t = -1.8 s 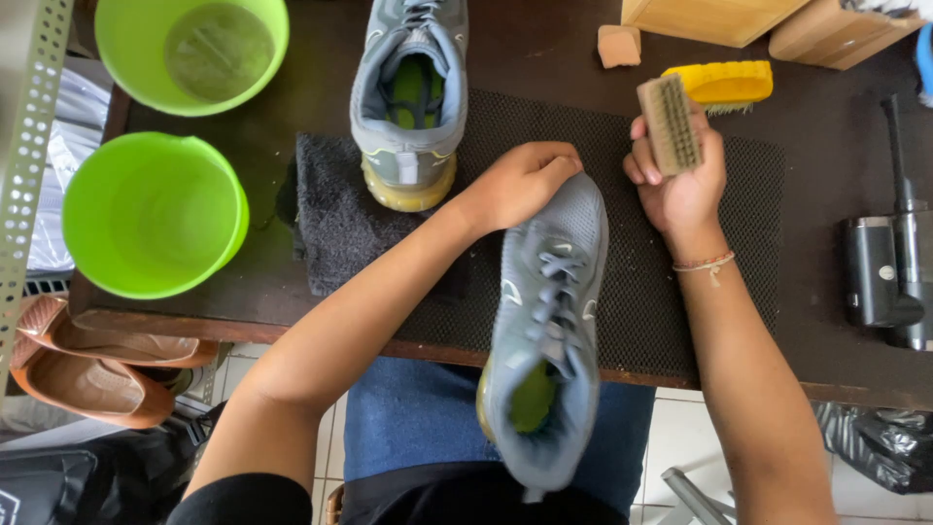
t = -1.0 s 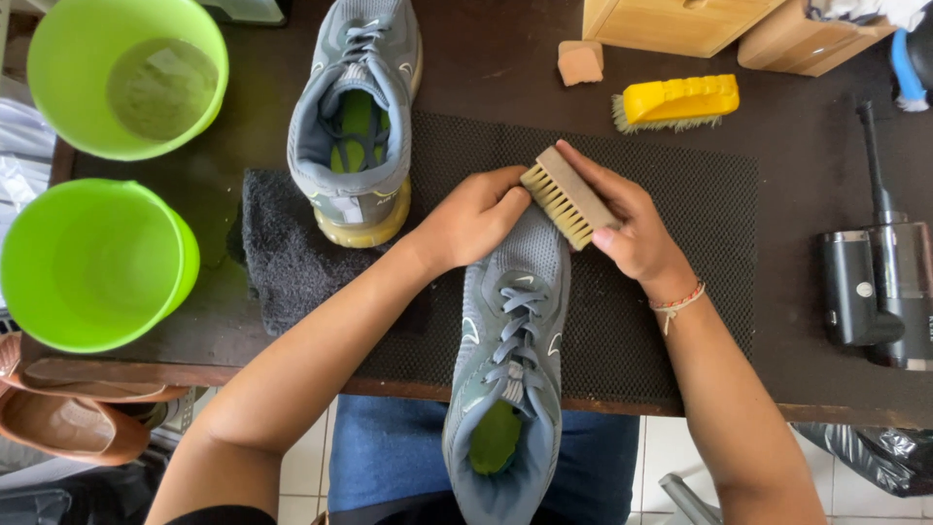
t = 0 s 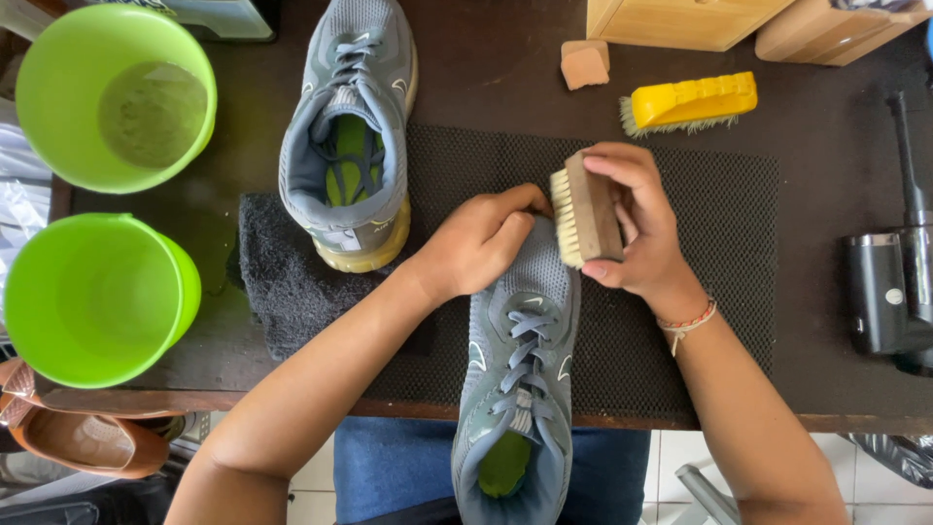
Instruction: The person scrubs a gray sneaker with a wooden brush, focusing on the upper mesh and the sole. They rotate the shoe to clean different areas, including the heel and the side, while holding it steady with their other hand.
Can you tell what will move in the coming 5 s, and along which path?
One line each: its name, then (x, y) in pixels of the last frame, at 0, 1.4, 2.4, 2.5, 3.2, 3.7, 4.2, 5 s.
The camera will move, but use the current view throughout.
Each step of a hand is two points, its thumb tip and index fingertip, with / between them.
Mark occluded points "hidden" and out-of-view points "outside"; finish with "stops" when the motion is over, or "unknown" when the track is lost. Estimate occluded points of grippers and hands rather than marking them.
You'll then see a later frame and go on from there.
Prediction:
wooden brush: (586, 211) (585, 192) (589, 195) (579, 221) (579, 224) (585, 220) (584, 192) (579, 212)
left hand: (530, 209)/(550, 218) (526, 212)/(550, 220) (530, 213)/(550, 226) (530, 215)/(547, 231) (530, 218)/(541, 236) (531, 213)/(549, 226) (530, 219)/(545, 234) (529, 220)/(540, 235)
right hand: (577, 278)/(594, 161) (562, 229)/(603, 134) (565, 237)/(613, 129) (571, 282)/(599, 148) (576, 276)/(595, 149) (573, 276)/(613, 142) (564, 234)/(613, 131) (567, 256)/(601, 139)

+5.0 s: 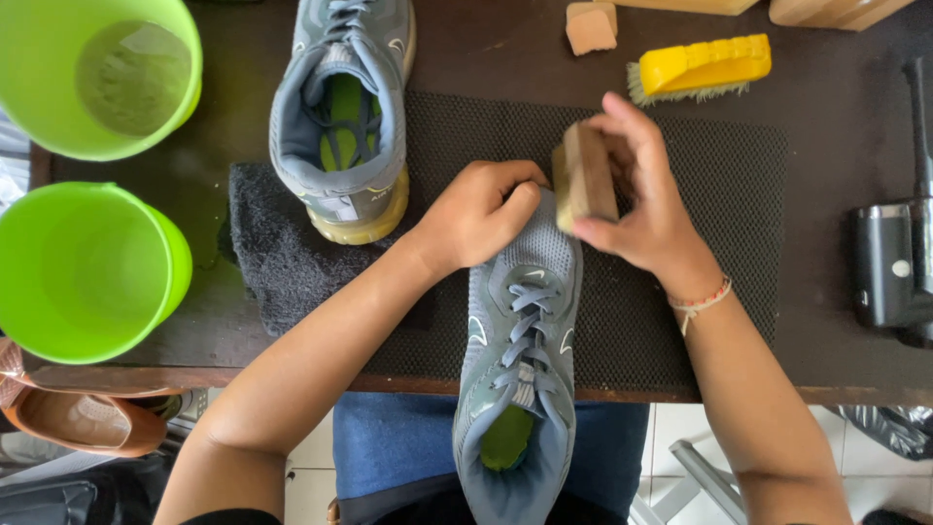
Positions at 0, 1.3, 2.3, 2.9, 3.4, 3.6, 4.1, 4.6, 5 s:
wooden brush: (585, 179) (595, 208) (583, 185) (584, 180) (583, 171) (582, 177) (590, 162) (582, 163) (597, 146)
right hand: (573, 226)/(610, 102) (619, 275)/(591, 129) (576, 226)/(592, 118) (577, 224)/(599, 115) (564, 213)/(602, 105) (566, 224)/(598, 113) (571, 204)/(617, 100) (560, 209)/(607, 105) (565, 189)/(630, 94)

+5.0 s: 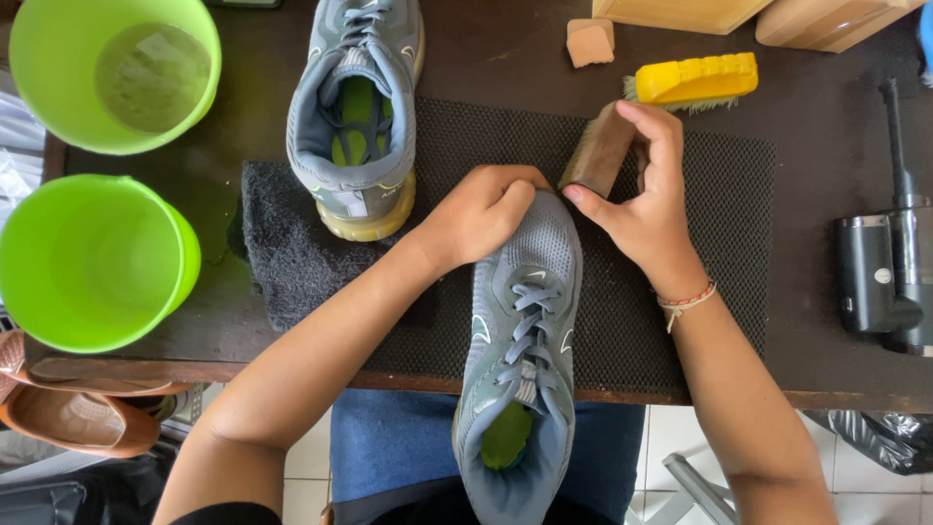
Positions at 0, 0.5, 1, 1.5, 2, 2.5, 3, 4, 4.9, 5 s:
wooden brush: (598, 150) (579, 163) (580, 166) (579, 164) (582, 158) (582, 157) (581, 153) (576, 156) (582, 160) (585, 156)
left hand: (525, 180)/(554, 197) (529, 182)/(543, 209) (529, 180)/(539, 210) (530, 182)/(539, 212) (528, 182)/(538, 213) (530, 185)/(536, 214) (529, 185)/(539, 214) (530, 187)/(515, 215) (531, 187)/(532, 216) (530, 188)/(535, 215)
right hand: (567, 190)/(629, 102) (553, 205)/(603, 121) (558, 208)/(609, 118) (561, 206)/(607, 118) (558, 202)/(609, 118) (557, 200)/(610, 116) (558, 195)/(611, 113) (556, 195)/(600, 118) (562, 203)/(608, 116) (564, 200)/(614, 111)

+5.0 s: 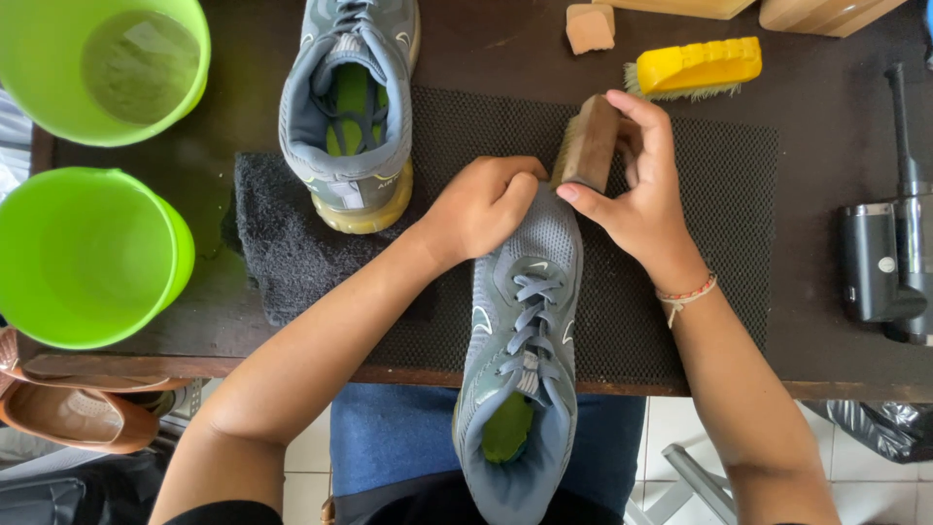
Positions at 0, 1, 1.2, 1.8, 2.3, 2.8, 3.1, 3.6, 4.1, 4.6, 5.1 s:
wooden brush: (586, 144) (602, 156) (615, 147) (600, 155) (595, 149) (600, 140) (594, 159) (606, 142) (605, 147) (605, 147) (592, 166)
left hand: (530, 178)/(535, 206) (561, 198)/(577, 178) (571, 195)/(582, 196) (559, 184)/(565, 205) (557, 185)/(560, 208) (558, 185)/(563, 208) (558, 184)/(563, 207) (552, 192)/(566, 187) (553, 247)/(496, 236) (562, 242)/(516, 240) (564, 241)/(518, 236)
right hand: (565, 190)/(616, 97) (586, 203)/(602, 106) (602, 176)/(620, 97) (584, 182)/(597, 109) (573, 184)/(592, 105) (574, 173)/(599, 99) (579, 190)/(588, 115) (578, 179)/(606, 103) (587, 176)/(603, 108) (582, 182)/(600, 107) (573, 213)/(580, 129)

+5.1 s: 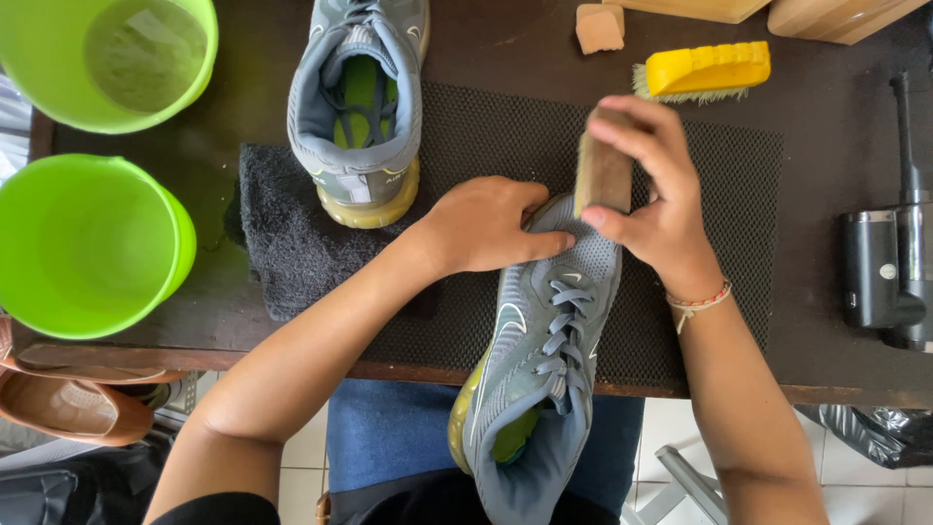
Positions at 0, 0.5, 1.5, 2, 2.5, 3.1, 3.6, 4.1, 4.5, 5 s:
wooden brush: (604, 165) (603, 147) (604, 156) (584, 179) (593, 156) (626, 142) (614, 151) (615, 158) stops
left hand: (571, 241)/(524, 234) (571, 240)/(522, 234) (541, 204)/(513, 229) (542, 208)/(515, 227) (543, 206)/(517, 226) (547, 198)/(525, 226) (577, 211)/(513, 233) stops
right hand: (584, 212)/(593, 127) (573, 189)/(598, 116) (583, 193)/(601, 123) (569, 214)/(565, 144) (575, 196)/(582, 121) (609, 162)/(628, 99) (595, 171)/(602, 118) (597, 177)/(603, 119) (593, 182)/(604, 118) (591, 191)/(597, 125)

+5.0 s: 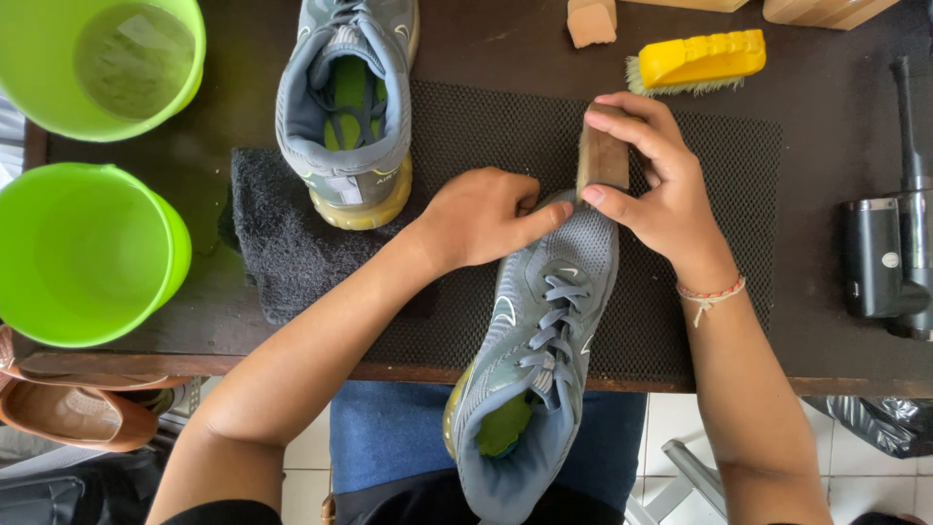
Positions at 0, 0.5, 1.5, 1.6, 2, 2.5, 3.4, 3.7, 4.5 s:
gray sneaker: (536, 344) (536, 344) (535, 345) (536, 345) (536, 348) (536, 349) (538, 350) (535, 349) (478, 321)
wooden brush: (604, 152) (605, 147) (602, 162) (603, 158) (607, 171) (610, 174) (654, 122) stops
left hand: (570, 208)/(507, 227) (569, 208)/(507, 227) (572, 213)/(516, 228) (571, 212)/(515, 227) (570, 216)/(516, 230) (571, 213)/(515, 228) (571, 197)/(547, 184) (585, 231)/(585, 190) (546, 143)/(532, 179)
right hand: (583, 186)/(588, 118) (584, 172)/(595, 105) (577, 203)/(582, 120) (583, 190)/(585, 113) (582, 215)/(582, 125) (588, 212)/(589, 123) (634, 134)/(670, 69) (634, 135)/(669, 70) (645, 133)/(667, 67)

